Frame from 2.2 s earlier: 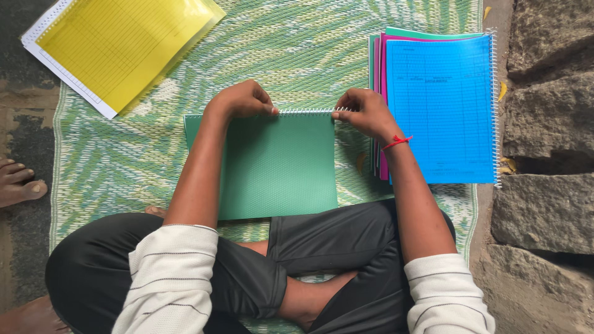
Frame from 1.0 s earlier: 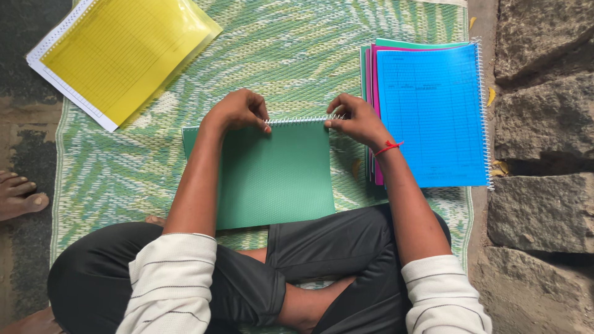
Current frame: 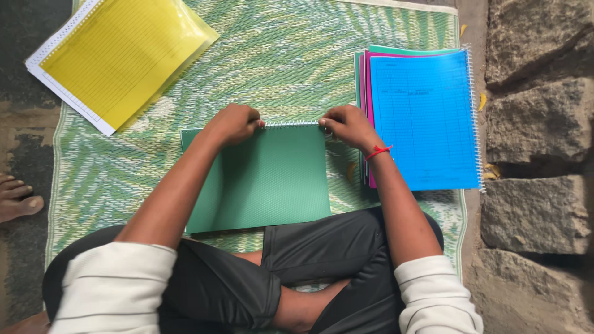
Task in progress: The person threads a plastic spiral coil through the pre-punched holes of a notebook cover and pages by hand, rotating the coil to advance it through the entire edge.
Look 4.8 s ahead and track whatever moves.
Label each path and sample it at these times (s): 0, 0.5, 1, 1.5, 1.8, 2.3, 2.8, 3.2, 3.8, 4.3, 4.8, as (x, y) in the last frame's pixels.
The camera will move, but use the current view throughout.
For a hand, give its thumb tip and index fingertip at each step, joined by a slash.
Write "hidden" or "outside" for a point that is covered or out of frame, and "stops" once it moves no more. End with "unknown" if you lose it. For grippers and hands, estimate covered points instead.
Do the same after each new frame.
left hand: (263, 123)/(259, 123) (261, 131)/(256, 126) (266, 125)/(260, 126) (265, 130)/(257, 128) (262, 131)/(251, 128) (262, 132)/(253, 128) (256, 136)/(251, 126) (258, 134)/(250, 131) (253, 133)/(250, 128) (252, 134)/(249, 130) (258, 131)/(247, 127)

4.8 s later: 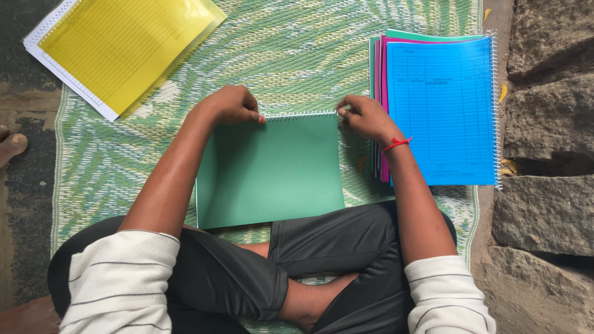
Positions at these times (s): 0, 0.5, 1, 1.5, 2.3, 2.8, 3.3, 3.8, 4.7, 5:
white plastic spiral coil: (300, 113) (300, 114) (298, 112) (297, 114) (295, 112) (292, 114) (293, 114) (290, 108) (285, 113) (286, 114)
left hand: (265, 122)/(255, 116) (264, 122)/(254, 117) (260, 128)/(253, 117) (255, 123)/(251, 115) (259, 118)/(249, 115) (254, 129)/(248, 117) (254, 121)/(244, 116) (250, 123)/(246, 112) (245, 123)/(239, 115) (245, 124)/(239, 117)

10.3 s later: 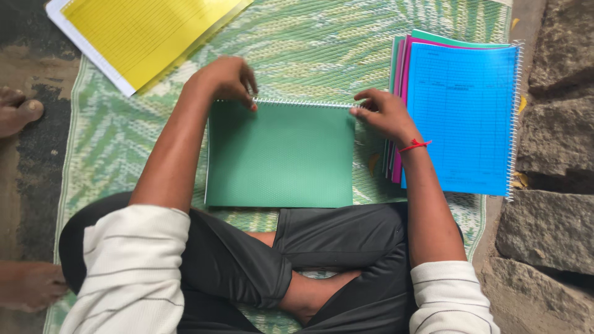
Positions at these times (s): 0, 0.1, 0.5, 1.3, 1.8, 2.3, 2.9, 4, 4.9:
left hand: (251, 108)/(252, 93) (256, 108)/(250, 98) (249, 101)/(250, 98) (245, 103)/(249, 97) (252, 108)/(253, 104) (251, 106)/(258, 106) (252, 115)/(256, 100) stops
right hand: (356, 107)/(356, 104) (355, 106)/(355, 107) (355, 109)/(356, 109) (350, 103)/(350, 96) (347, 111)/(338, 107) (343, 108)/(334, 109) (338, 116)/(331, 111) (331, 119)/(329, 108) (316, 113)/(312, 101)

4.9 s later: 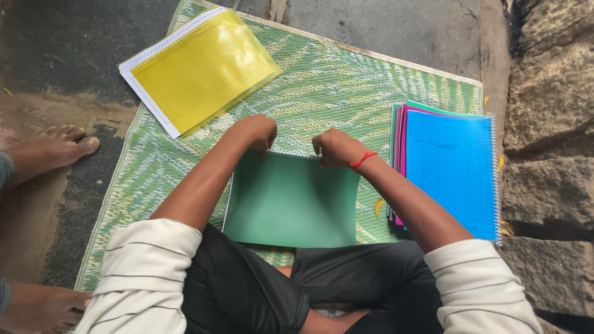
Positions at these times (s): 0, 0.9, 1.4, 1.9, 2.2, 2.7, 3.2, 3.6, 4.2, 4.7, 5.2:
left hand: (261, 158)/(266, 148) (253, 156)/(261, 149) (267, 152)/(272, 148) (261, 158)/(263, 147) (257, 160)/(260, 149) (261, 157)/(260, 147) (258, 156)/(256, 153) stops
right hand: (320, 163)/(317, 153) (313, 159)/(307, 158) (320, 154)/(312, 154) (316, 162)/(313, 161) (313, 161)/(310, 155) (308, 157)/(306, 156) (305, 158)/(300, 152) (295, 160)/(293, 152) (294, 161)/(295, 158) (306, 164)/(300, 155) (308, 164)/(300, 158)

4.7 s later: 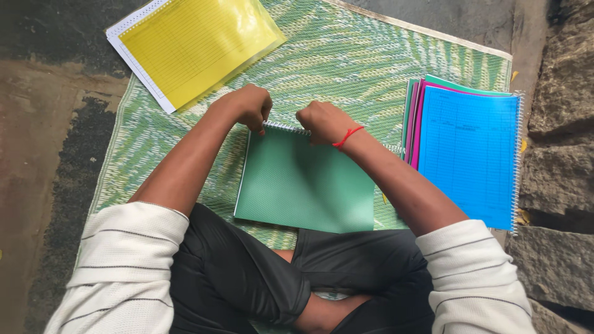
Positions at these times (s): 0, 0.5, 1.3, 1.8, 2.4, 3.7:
left hand: (258, 134)/(259, 123) (264, 135)/(261, 122) (261, 132)/(257, 127) (259, 131)/(256, 121) (262, 127)/(262, 117) (258, 123)/(261, 111)
right hand: (314, 138)/(308, 128) (317, 138)/(308, 131) (322, 137)/(310, 133) (325, 137)/(318, 128) (316, 131)/(309, 126) (297, 130)/(299, 126)

